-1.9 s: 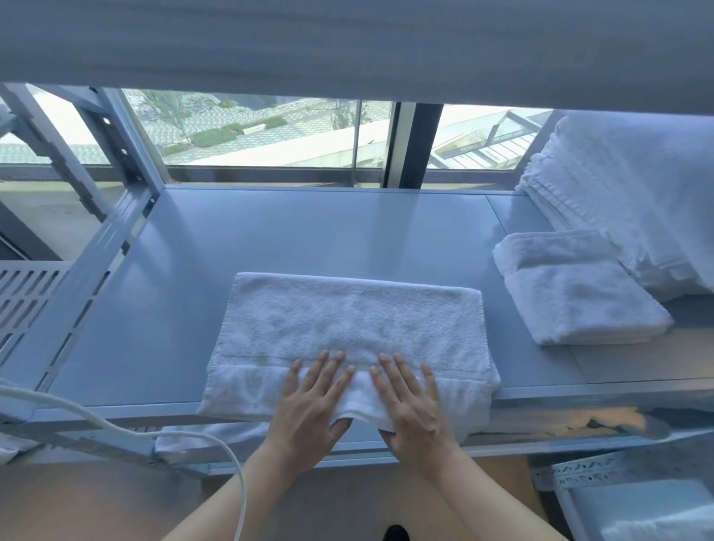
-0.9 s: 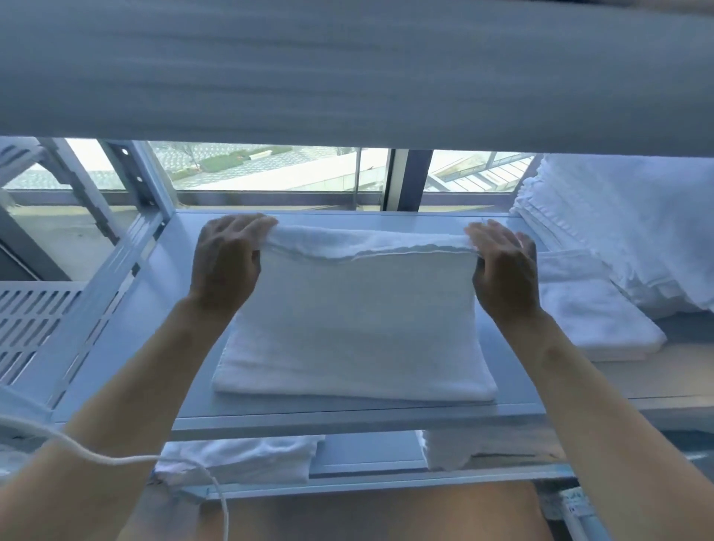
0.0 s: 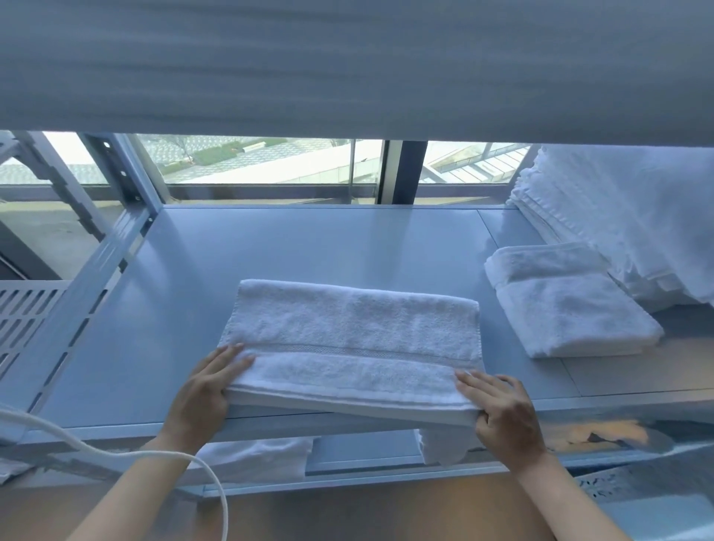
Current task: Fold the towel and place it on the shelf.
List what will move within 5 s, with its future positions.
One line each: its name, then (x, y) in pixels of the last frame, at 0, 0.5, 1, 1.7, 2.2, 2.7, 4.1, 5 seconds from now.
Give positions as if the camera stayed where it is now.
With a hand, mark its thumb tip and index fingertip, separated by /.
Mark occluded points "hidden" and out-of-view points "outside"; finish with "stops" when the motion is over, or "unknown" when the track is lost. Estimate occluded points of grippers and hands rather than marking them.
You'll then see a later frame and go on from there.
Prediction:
white hand towel: (355, 347) (349, 349) (356, 356) (351, 370) (342, 387) (348, 384) (362, 263) (368, 321)
left hand: (207, 389)/(247, 359) (345, 334)/(345, 307) (301, 333)/(285, 306) (325, 380)/(319, 341) (335, 421)/(322, 372) (323, 446)/(322, 399) (320, 312)/(344, 288) (342, 396)/(364, 369)
right hand: (495, 407)/(460, 384) (366, 339)/(371, 309) (411, 317)/(421, 294) (335, 374)/(336, 334) (357, 413)/(360, 359) (374, 439)/(367, 380) (431, 313)/(406, 287) (401, 375)/(376, 340)

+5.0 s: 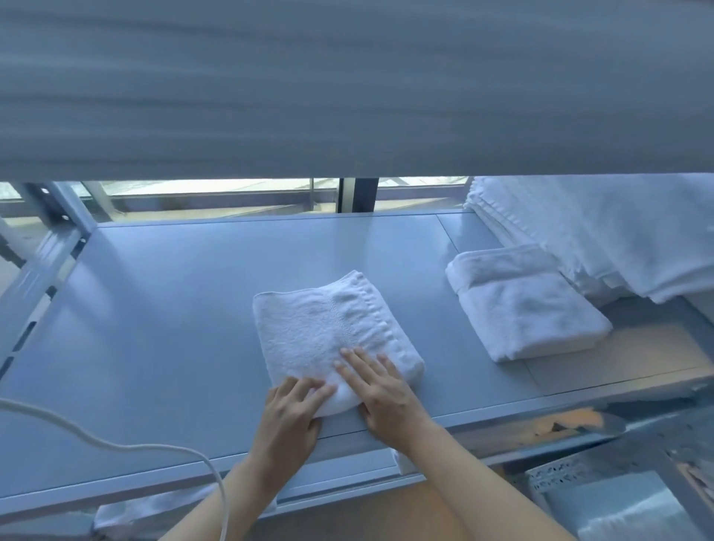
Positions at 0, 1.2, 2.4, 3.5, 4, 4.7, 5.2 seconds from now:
white hand towel: (332, 340) (367, 362) (507, 297) (455, 308) (416, 314) (421, 313) (428, 327)
left hand: (309, 424)/(331, 393) (349, 373)/(327, 356) (487, 297)/(463, 263) (435, 308)/(409, 279) (392, 310)/(370, 273) (405, 318)/(373, 291) (408, 338)/(377, 308)
right hand: (370, 394)/(341, 359) (385, 373)/(378, 343) (546, 288)/(539, 257) (479, 306)/(475, 281) (469, 304)/(442, 280) (446, 305)/(449, 274) (451, 326)/(451, 282)

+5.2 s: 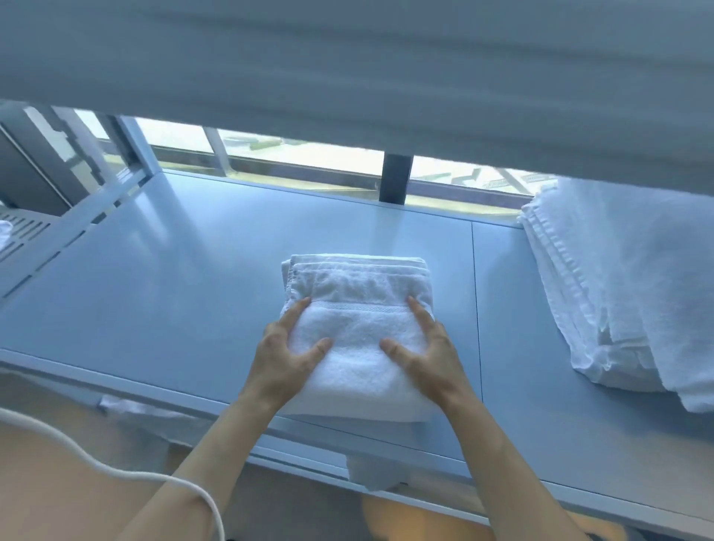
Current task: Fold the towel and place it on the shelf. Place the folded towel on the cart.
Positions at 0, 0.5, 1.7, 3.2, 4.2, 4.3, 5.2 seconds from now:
white hand towel: (357, 335) (334, 368) (179, 391) outside hidden hidden hidden
left hand: (328, 339)/(308, 297) (300, 366)/(284, 323) (153, 408)/(115, 353) unknown
right hand: (383, 342)/(409, 295) (362, 372)/(389, 321) (212, 419)/(229, 335) outside unknown

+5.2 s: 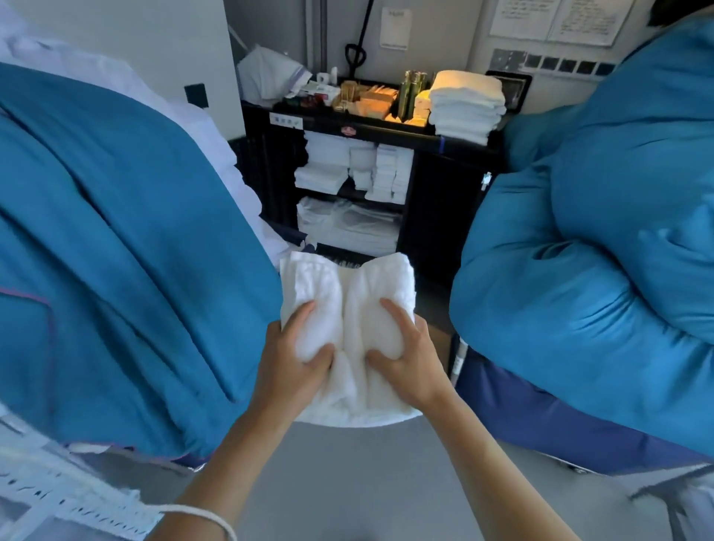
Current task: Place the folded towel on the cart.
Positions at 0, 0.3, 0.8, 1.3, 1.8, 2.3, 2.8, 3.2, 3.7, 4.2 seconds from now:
white hand towel: (348, 339) (375, 283) (370, 227) (353, 185) (361, 171) (363, 158) (337, 159) (321, 162) stops
left hand: (331, 345)/(310, 299) (360, 288)/(344, 253) (358, 222)/(349, 204) (338, 178)/(336, 165) (346, 165)/(346, 157) (348, 157)/(346, 149) (320, 157)/(319, 150) (305, 157)/(306, 151) (306, 151)/(306, 148) (306, 159)/(300, 156)
right hand: (369, 351)/(387, 299) (390, 290)/(402, 253) (381, 224)/(393, 203) (368, 175)/(371, 163) (377, 165)/(376, 155) (372, 158)/(374, 147) (351, 162)/(352, 152) (336, 162)/(338, 153) (331, 158)/(334, 151) (330, 163)/(332, 153)

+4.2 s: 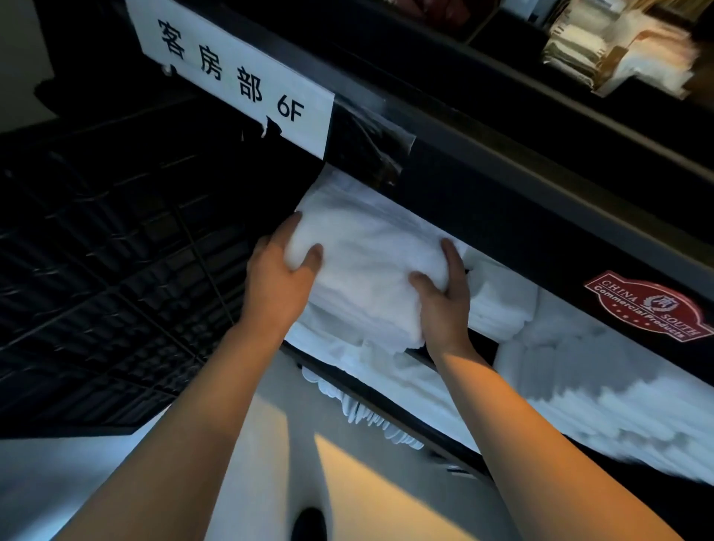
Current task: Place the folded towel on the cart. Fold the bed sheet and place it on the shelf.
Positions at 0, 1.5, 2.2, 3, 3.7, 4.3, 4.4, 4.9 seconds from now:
left hand: (318, 245)/(299, 213) (332, 280)/(329, 238) unknown
right hand: (413, 275)/(436, 240) (385, 320)/(415, 257) unknown

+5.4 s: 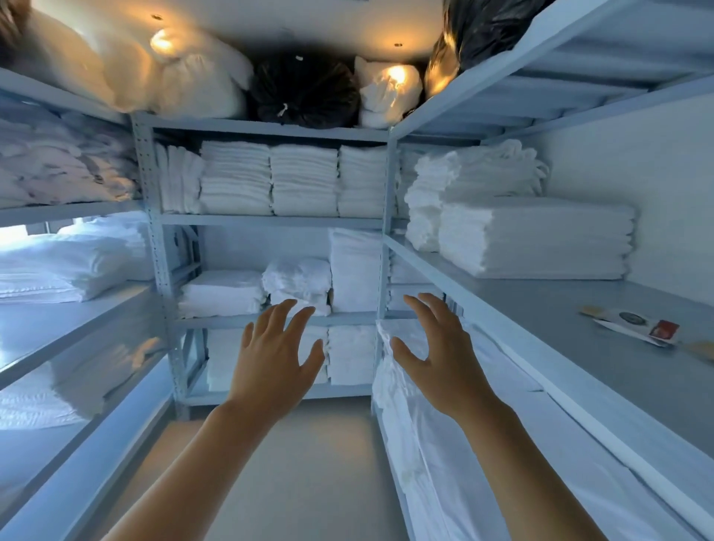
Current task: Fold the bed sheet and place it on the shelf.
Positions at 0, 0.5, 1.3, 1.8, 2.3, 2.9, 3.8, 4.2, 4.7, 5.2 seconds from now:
left hand: (318, 341)/(309, 310) (346, 282)/(339, 264) (323, 249)/(321, 241) (333, 251)/(332, 245) (356, 253)/(355, 246) (374, 262)/(377, 259) (398, 325)/(407, 325) (402, 355)/(413, 354) (411, 368)/(424, 366) (410, 384)/(420, 384)
right hand: (396, 337)/(405, 296) (395, 278)/(399, 255) (349, 248)/(357, 235) (357, 250)/(363, 241) (370, 250)/(376, 243) (382, 265)/(391, 260) (404, 333)/(417, 336) (410, 364)/(422, 362) (429, 379)/(444, 379) (432, 386)/(440, 387)

